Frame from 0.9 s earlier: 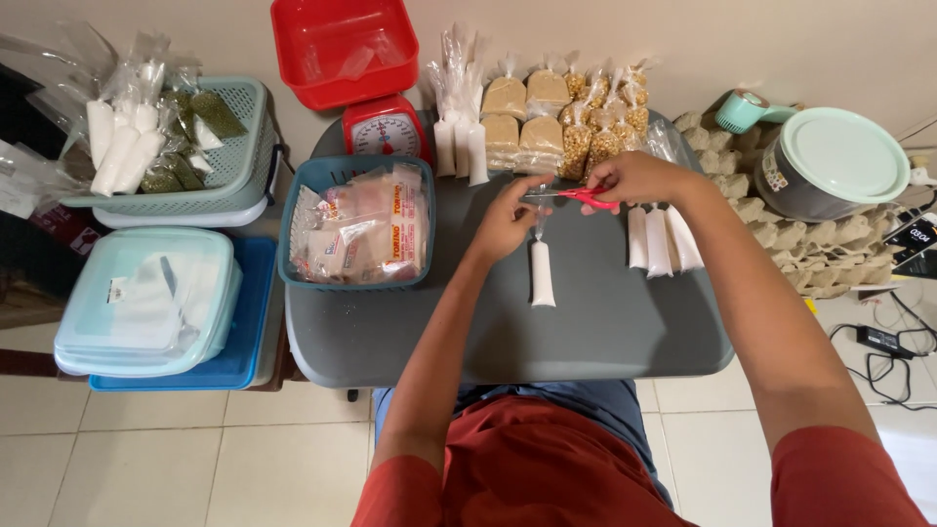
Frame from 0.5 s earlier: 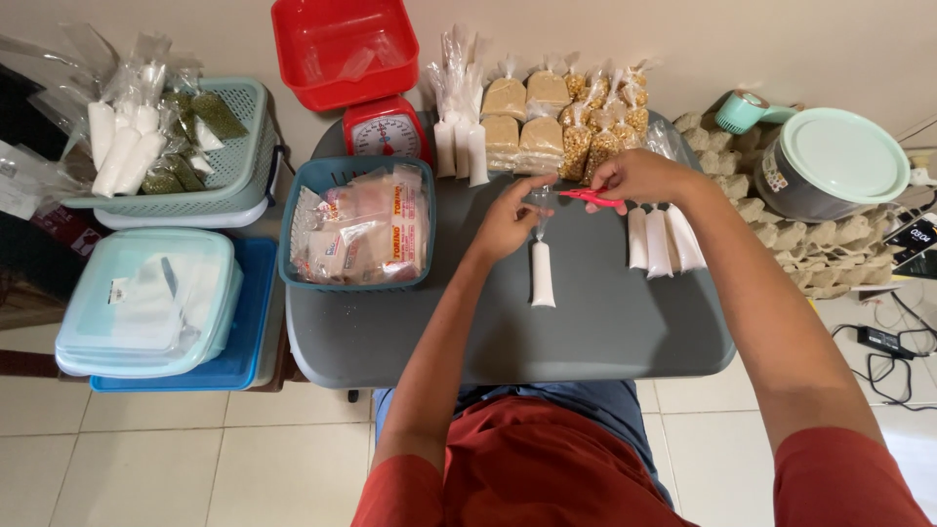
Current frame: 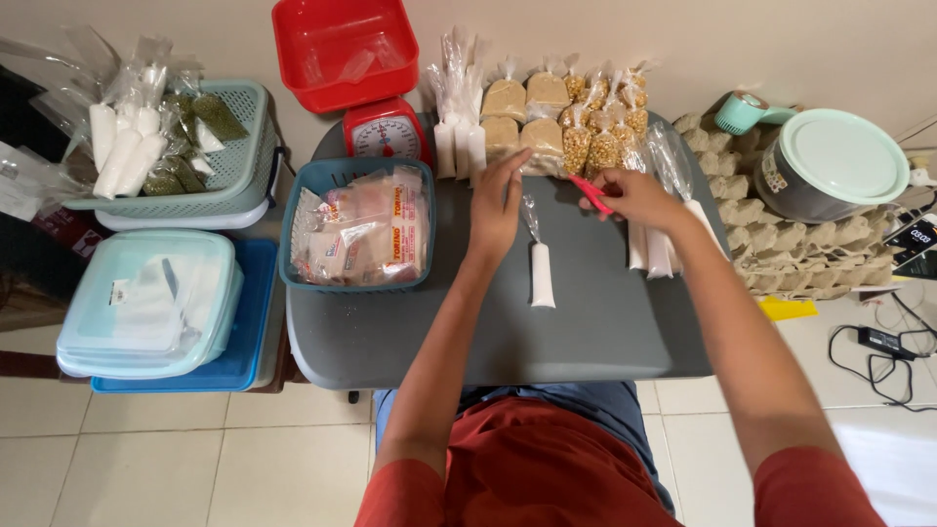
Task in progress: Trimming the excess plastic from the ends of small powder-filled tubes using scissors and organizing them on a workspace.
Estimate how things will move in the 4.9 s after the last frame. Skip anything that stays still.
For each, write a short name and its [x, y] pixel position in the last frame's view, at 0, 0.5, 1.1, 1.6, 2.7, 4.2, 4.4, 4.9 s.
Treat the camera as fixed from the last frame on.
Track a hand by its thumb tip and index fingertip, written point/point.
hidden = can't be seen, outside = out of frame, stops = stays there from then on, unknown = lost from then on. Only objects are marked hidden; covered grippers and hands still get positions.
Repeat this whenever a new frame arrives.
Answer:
red-handled scissors: [587, 190] [582, 203] [577, 207] [583, 208] [570, 231] stops
white powder-filled plastic tube: [542, 274] [542, 274] [542, 274] [542, 274] [541, 229] [464, 161] stops
clear plastic offcut: [496, 129] [417, 19] hidden hidden hidden hidden hidden hidden
left hand: [513, 178]/[528, 150] [419, 61]/[429, 40] [372, 10]/outside [562, 233]/[531, 242] [533, 209]/[537, 192] [467, 176]/[450, 164] [464, 165]/[447, 154] [462, 181]/[464, 174]
right hand: [596, 202]/[589, 198] [570, 209]/[572, 208] [567, 212]/[566, 213] [568, 207]/[569, 209] [541, 250]/[562, 226] [541, 241]/[563, 219] stops

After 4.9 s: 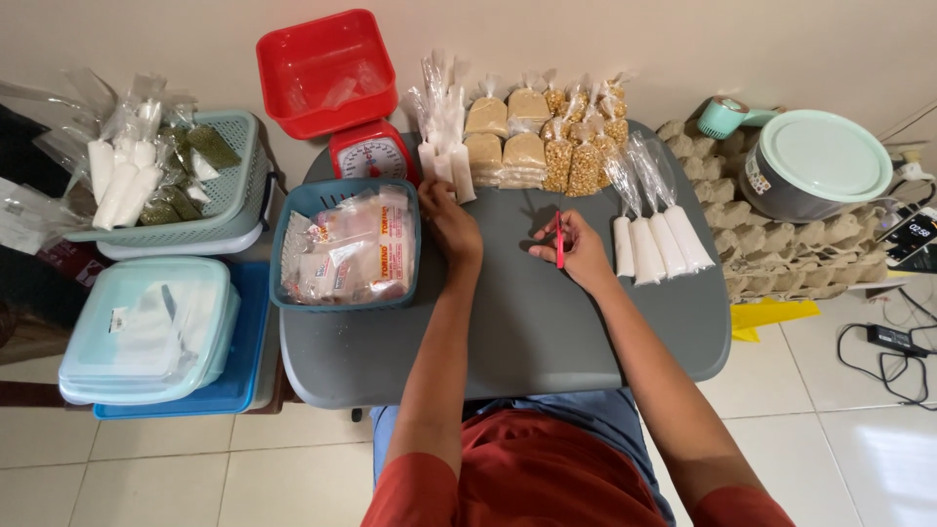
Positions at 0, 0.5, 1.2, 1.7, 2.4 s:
red-handled scissors: [559, 237] [560, 236] [573, 222] [638, 203] [690, 221]
left hand: [450, 197]/[451, 190] [450, 205]/[451, 188] [509, 226]/[508, 211] [507, 228]/[506, 217] [501, 224]/[504, 218]
right hand: [527, 252]/[548, 232] [528, 250]/[547, 230] [551, 220]/[568, 204] [627, 221]/[645, 196] [685, 232]/[706, 219]

